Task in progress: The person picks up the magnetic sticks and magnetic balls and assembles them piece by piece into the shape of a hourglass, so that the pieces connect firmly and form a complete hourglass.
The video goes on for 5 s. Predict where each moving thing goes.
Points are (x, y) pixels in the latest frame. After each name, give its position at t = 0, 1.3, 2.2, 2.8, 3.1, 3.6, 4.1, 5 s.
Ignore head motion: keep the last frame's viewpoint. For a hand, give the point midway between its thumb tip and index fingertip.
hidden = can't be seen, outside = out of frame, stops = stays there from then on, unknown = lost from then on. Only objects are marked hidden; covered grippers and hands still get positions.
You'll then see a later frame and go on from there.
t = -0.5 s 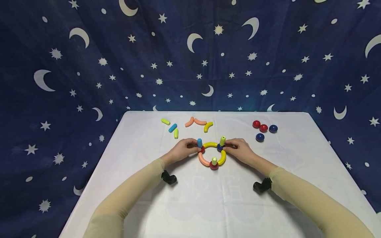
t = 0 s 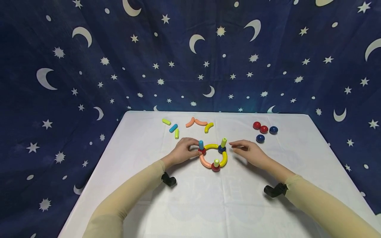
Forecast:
dark blue magnetic ball: (260, 139) (260, 139) (261, 138) (261, 138) (261, 138) (260, 138) (236, 128) (208, 135)
right hand: (233, 147) (265, 138) (265, 139) (265, 139) (264, 139) (264, 137) (241, 128) (211, 135)

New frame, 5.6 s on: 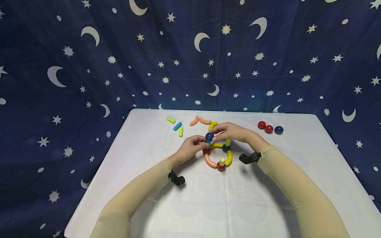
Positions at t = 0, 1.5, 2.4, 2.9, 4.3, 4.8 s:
dark blue magnetic ball: (210, 137) (209, 137) (215, 139) (217, 140) (212, 139) (214, 141)
left hand: (210, 143) (211, 143) (214, 144) (216, 144) (205, 154) (209, 156)
right hand: (212, 138) (230, 142) (222, 145) (222, 144) (225, 146) (230, 142)

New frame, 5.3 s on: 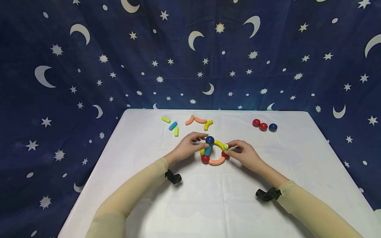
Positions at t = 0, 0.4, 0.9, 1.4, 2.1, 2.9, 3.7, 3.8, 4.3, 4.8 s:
left hand: (210, 141) (214, 143) (216, 144) (216, 145) (210, 152) (205, 142) (207, 141) (207, 141) (208, 140) (180, 129)
right hand: (228, 150) (223, 149) (222, 148) (222, 149) (223, 150) (220, 163) (228, 147) (229, 147) stops

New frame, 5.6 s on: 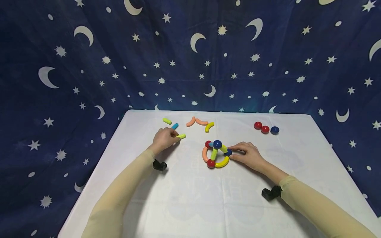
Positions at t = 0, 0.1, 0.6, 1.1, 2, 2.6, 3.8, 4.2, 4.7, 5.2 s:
short lime green magnetic stick: (181, 136) (181, 136) (185, 134) (206, 133) (213, 136) (214, 137) (217, 131) (219, 135) stops
left hand: (179, 137) (180, 137) (186, 136) (208, 135) (215, 138) (216, 140) (205, 151) (208, 142) (208, 141) (186, 130)

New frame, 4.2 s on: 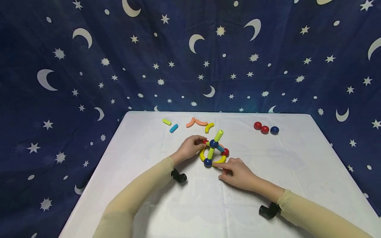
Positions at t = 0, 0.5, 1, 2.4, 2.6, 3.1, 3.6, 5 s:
short light blue magnetic stick: (174, 128) (174, 128) (174, 128) (182, 129) (188, 131) (205, 134) (209, 137) (210, 138)
left hand: (207, 143) (208, 141) (185, 131) (183, 131) (190, 133) (207, 135) (210, 139) (214, 142)
right hand: (217, 172) (231, 153) stops

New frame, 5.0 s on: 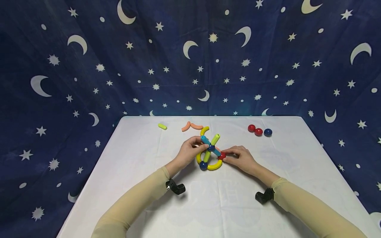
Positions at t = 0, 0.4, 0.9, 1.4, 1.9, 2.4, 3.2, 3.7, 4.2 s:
left hand: (209, 144) (210, 145) (205, 148) (201, 151) (201, 153) (203, 146) (201, 152) (201, 148) (204, 161)
right hand: (224, 156) (224, 155) (224, 155) (224, 156) (224, 156) (224, 156) (222, 152) (257, 130) (274, 131)

